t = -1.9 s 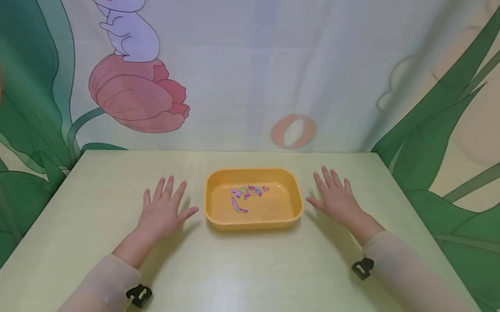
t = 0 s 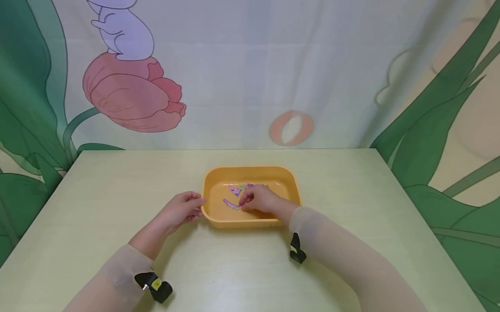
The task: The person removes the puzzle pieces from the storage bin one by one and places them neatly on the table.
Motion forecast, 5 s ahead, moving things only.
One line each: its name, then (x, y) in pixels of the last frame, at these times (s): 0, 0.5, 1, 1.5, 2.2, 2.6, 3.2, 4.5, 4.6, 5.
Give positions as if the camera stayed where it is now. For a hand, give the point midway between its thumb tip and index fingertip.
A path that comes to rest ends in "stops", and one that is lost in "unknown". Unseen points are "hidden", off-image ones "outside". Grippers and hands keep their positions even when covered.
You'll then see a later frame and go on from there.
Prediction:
long curved purple puzzle piece: (233, 205) (233, 206) (233, 207) (231, 208) (230, 201) (240, 194) (253, 188) (280, 180) (283, 180) (293, 177)
right hand: (241, 203) (241, 203) (239, 205) (238, 206) (237, 199) (246, 194) (256, 190) (282, 181) (285, 181) (293, 178)

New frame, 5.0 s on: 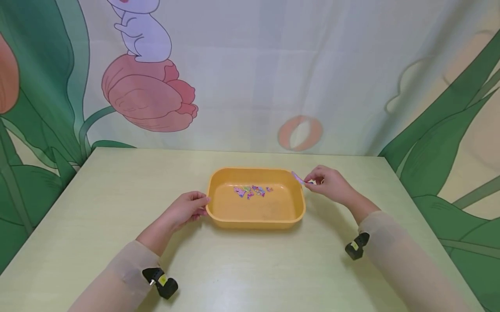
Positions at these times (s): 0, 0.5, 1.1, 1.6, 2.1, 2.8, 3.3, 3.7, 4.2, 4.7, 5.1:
long curved purple puzzle piece: (301, 181) (310, 181) (313, 187) (312, 190) stops
right hand: (301, 183) (308, 182) (311, 187) (311, 189) (311, 188) (296, 175) (269, 175) (259, 180) (262, 190) stops

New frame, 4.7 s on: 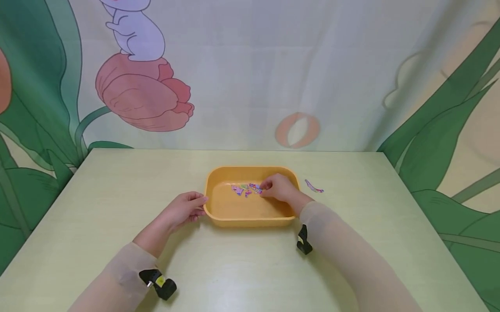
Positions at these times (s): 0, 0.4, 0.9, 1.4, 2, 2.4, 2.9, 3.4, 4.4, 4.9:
small purple and blue puzzle piece: (259, 190) (257, 190) (252, 187) (255, 184) (291, 177) (305, 176) (315, 180) (327, 183) (331, 187) (331, 187)
right hand: (260, 189) (258, 189) (254, 186) (257, 183) (289, 176) (303, 176) (311, 179) (322, 182) (326, 185) (328, 180)

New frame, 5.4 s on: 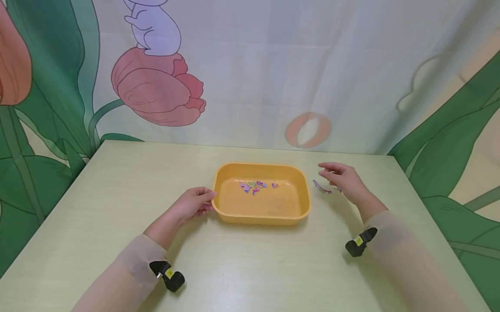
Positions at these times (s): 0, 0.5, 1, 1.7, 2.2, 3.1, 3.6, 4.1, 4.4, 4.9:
tiny pink and purple puzzle piece: (274, 185) (274, 185) (274, 185) (271, 189) (269, 191) (265, 195) (265, 196) (264, 194) (261, 190) (263, 188)
right hand: (314, 167) (282, 169) (269, 173) (268, 178) (267, 182) (264, 191) (264, 192) (264, 193) (261, 188) (263, 186)

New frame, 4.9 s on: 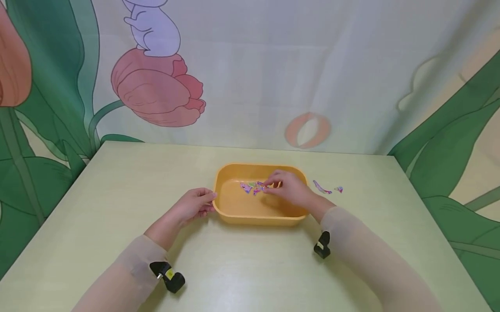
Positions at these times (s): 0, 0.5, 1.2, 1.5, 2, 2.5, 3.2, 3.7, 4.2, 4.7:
tiny pink and purple puzzle piece: (263, 188) (280, 186) (305, 184) (313, 186) (331, 186) (345, 188) (354, 190) (357, 192) stops
right hand: (263, 187) (278, 185) (300, 184) (308, 185) (325, 185) (338, 186) (346, 188) (348, 188) (353, 180) (323, 167)

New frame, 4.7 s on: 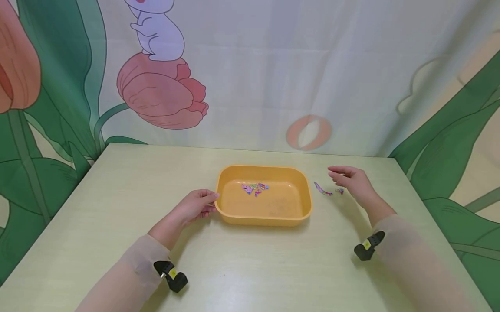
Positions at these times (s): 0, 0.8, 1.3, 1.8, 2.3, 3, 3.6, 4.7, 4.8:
small purple patterned puzzle piece: (265, 186) (265, 186) (265, 186) (265, 186) (265, 190) (264, 191) (263, 192) (275, 182) (279, 183)
right hand: (323, 169) (286, 170) (267, 173) (265, 181) (265, 187) (263, 189) (262, 191) (274, 182) (276, 182)

